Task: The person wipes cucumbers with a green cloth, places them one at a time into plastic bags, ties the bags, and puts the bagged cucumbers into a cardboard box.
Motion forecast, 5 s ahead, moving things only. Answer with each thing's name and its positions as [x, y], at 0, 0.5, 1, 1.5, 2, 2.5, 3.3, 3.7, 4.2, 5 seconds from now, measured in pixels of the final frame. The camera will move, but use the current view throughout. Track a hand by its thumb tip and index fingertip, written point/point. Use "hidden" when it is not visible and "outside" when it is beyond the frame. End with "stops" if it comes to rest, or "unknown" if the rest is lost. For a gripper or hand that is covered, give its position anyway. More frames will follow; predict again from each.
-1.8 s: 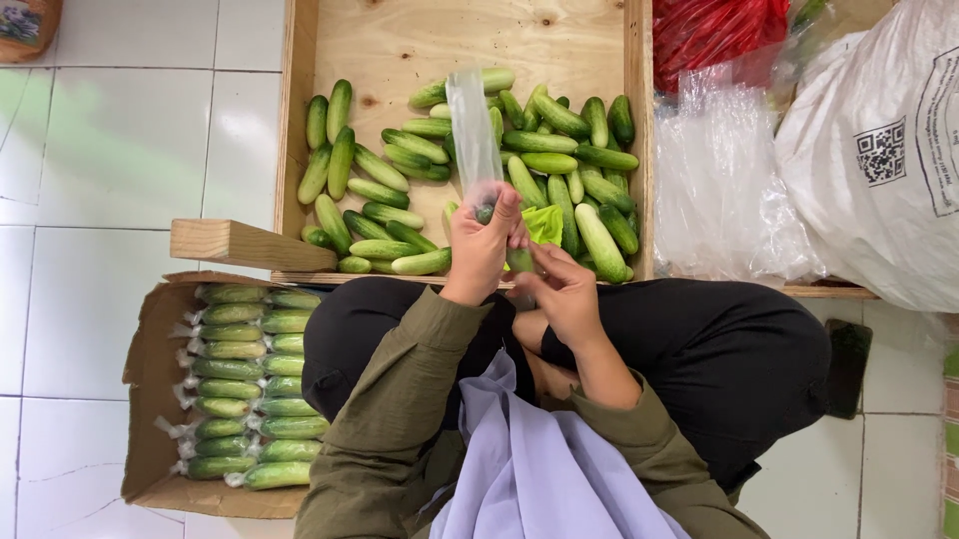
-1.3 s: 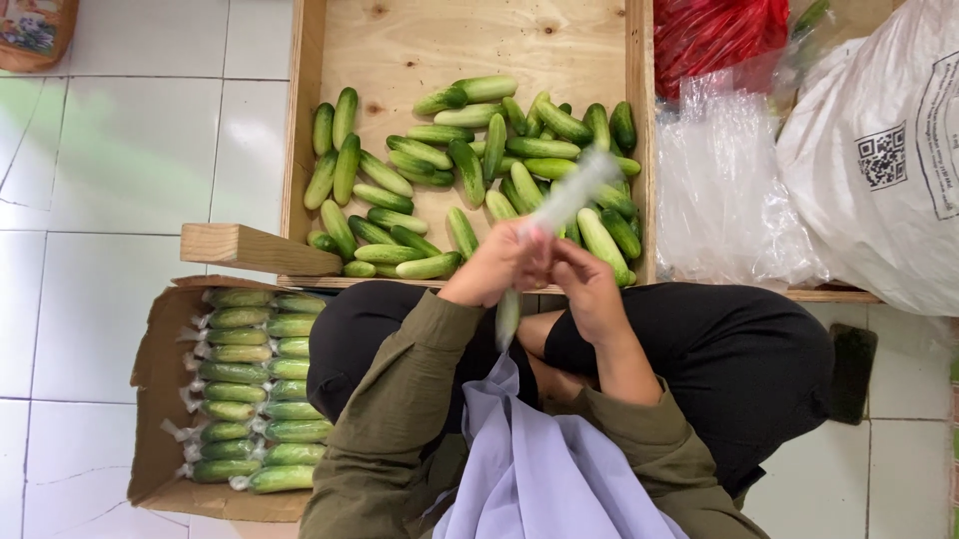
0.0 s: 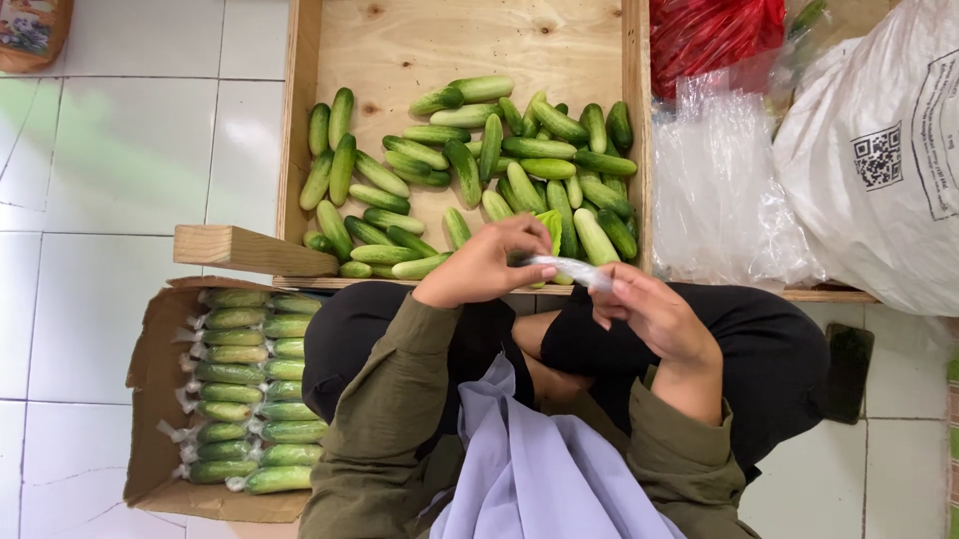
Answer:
dark green cucumber: [587, 275] [595, 306] [593, 266] [596, 253] [599, 239] [592, 282] [571, 313] [535, 295] [530, 307] [552, 308]
narrow clear plastic bag: [575, 271] [589, 294] [590, 263] [575, 243] [587, 237] [591, 277] [569, 306] [540, 289] [533, 303] [558, 301]
left hand: [555, 275]/[553, 268] [570, 243]/[567, 238] [565, 227]/[554, 223] [581, 241]/[574, 235] [579, 246]/[569, 242] [585, 260]/[579, 244] [575, 274]/[573, 261] [567, 250]/[567, 246] [567, 249]/[568, 249] [582, 268]/[583, 255]
right hand: [617, 287]/[587, 287] [595, 238]/[584, 224] [548, 260]/[547, 266] [561, 262]/[555, 260] [586, 244]/[591, 244] [596, 248]/[611, 230] [577, 261]/[579, 253] [569, 252]/[578, 255] [573, 255]/[575, 257] [590, 256]/[588, 265]

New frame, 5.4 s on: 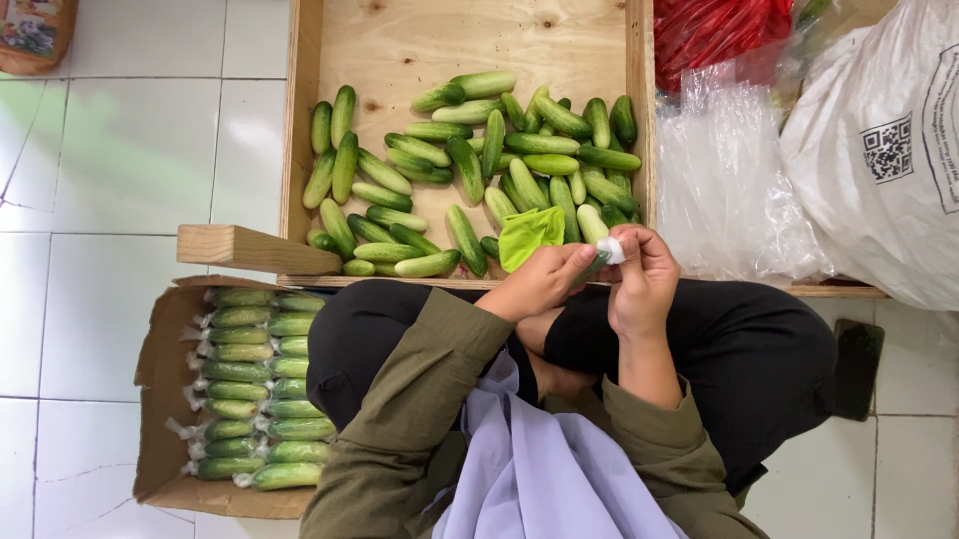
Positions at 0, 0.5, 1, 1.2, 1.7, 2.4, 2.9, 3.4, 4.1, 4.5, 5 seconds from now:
dark green cucumber: [587, 269] [588, 267] [586, 269] [566, 271] [570, 269] [562, 264] [557, 261] [458, 262] [270, 406] [253, 447] [247, 450]
narrow clear plastic bag: [602, 256] [602, 255] [597, 255] [578, 261] [580, 260] [597, 268] [556, 251] [450, 257] [265, 411] [253, 447] [242, 452]
left hand: [593, 249]/[587, 278] [592, 252]/[584, 275] [595, 250]/[595, 278] [575, 230]/[573, 285] [576, 236]/[570, 284] [593, 254]/[591, 277] [544, 206]/[571, 213] [387, 255]/[396, 244] [255, 445]/[262, 443] [220, 506]/[194, 511] [228, 496]/[198, 501]
right hand: [629, 233]/[620, 243] [627, 233]/[618, 245] [621, 233]/[612, 245] [599, 239]/[594, 251] [601, 237]/[594, 251] [620, 243]/[611, 256] [610, 225]/[571, 232] [486, 295]/[474, 261] [257, 420]/[260, 397] [248, 454]/[246, 440] [259, 452]/[252, 435]

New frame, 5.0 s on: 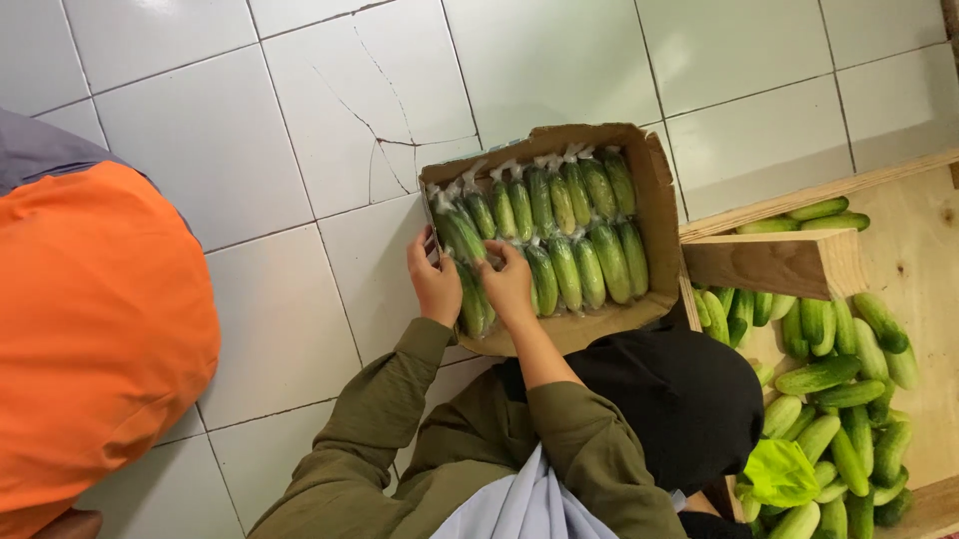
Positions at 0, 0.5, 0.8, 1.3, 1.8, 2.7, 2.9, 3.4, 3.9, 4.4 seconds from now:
lime green cloth: [781, 473] [781, 473] [781, 473] [781, 473] [781, 473] [764, 467] [768, 467] [768, 468] [821, 513] outside
pale green cucumber: [770, 301] [770, 301] [770, 301] [770, 301] [770, 301] [770, 301] [770, 301] [775, 291] outside outside
left hand: [441, 256]/[426, 226] [444, 255]/[428, 225] [447, 254]/[430, 223] [468, 256]/[428, 228] [804, 443]/[830, 438] [768, 384]/[757, 373] [791, 349]/[782, 335] [783, 314]/[787, 287] outside outside/[905, 536]
right hand: [479, 260]/[487, 242] [463, 267]/[461, 239] [479, 274]/[494, 240] [521, 325]/[531, 294] [802, 494]/[807, 485] [748, 474]/[777, 471] [750, 474]/[777, 472] [751, 474]/[779, 471] [835, 533]/[850, 535] outside

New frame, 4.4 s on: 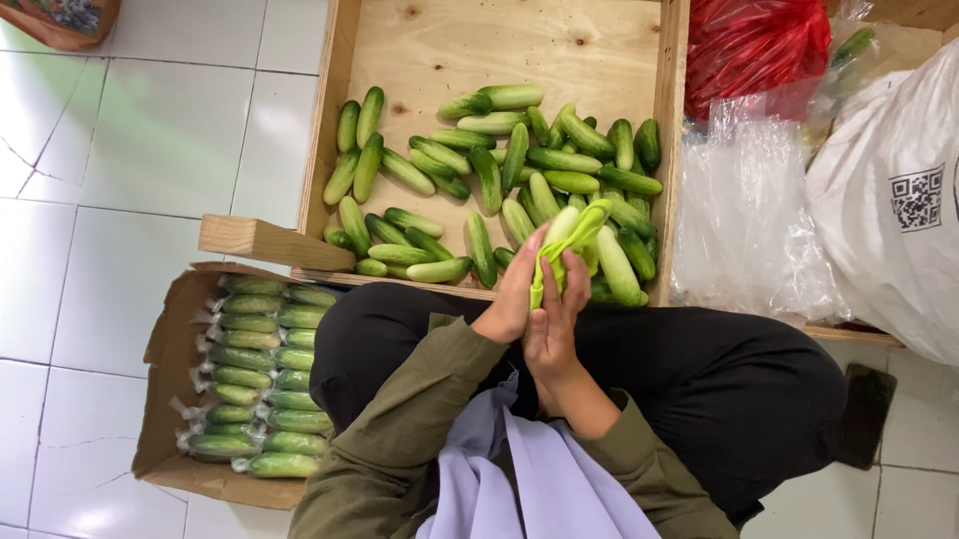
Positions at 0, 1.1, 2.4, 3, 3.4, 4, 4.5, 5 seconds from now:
lime green cloth: [572, 244] [561, 268] [593, 264] [551, 259] [583, 252] [558, 250] [595, 236] [555, 243]
pale green cucumber: [557, 234] [575, 258] [589, 282] [543, 251] [576, 251] [547, 239] [574, 286] [551, 272]
left hand: [533, 241]/[555, 222] [557, 247]/[573, 251] [588, 275]/[588, 281] [526, 243]/[544, 257] [557, 248]/[569, 257] [524, 236]/[538, 247] [570, 263]/[578, 283] [539, 255]/[553, 238]
right hand: [539, 310]/[545, 259] [550, 289]/[585, 248] [622, 265]/[612, 259] [550, 297]/[565, 252] [562, 300]/[588, 259] [537, 306]/[552, 262] [617, 279]/[632, 243] [549, 302]/[546, 260]

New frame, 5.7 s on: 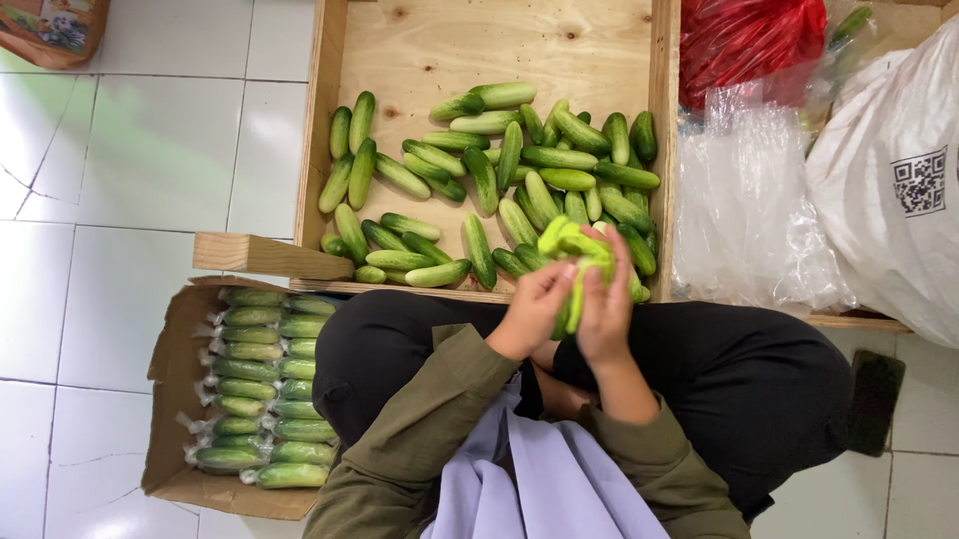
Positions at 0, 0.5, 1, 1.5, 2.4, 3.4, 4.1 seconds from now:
lime green cloth: [577, 255] [574, 245] [545, 251] [575, 252] [567, 250] [567, 294] [536, 316]
pale green cucumber: [569, 299] [573, 292] [576, 284] [579, 276] hidden [551, 302] [521, 255]
left hand: [571, 272]/[586, 268] [555, 258]/[566, 254] [525, 241]/[547, 237] [568, 261]/[578, 266] [563, 250]/[565, 244] [576, 255]/[572, 254] [492, 221]/[523, 220]
right hand: [591, 267]/[604, 228] [573, 280]/[606, 237] [546, 286]/[569, 240] [594, 267]/[599, 248] [561, 287]/[574, 248] [590, 257]/[558, 264] [544, 265]/[524, 278]

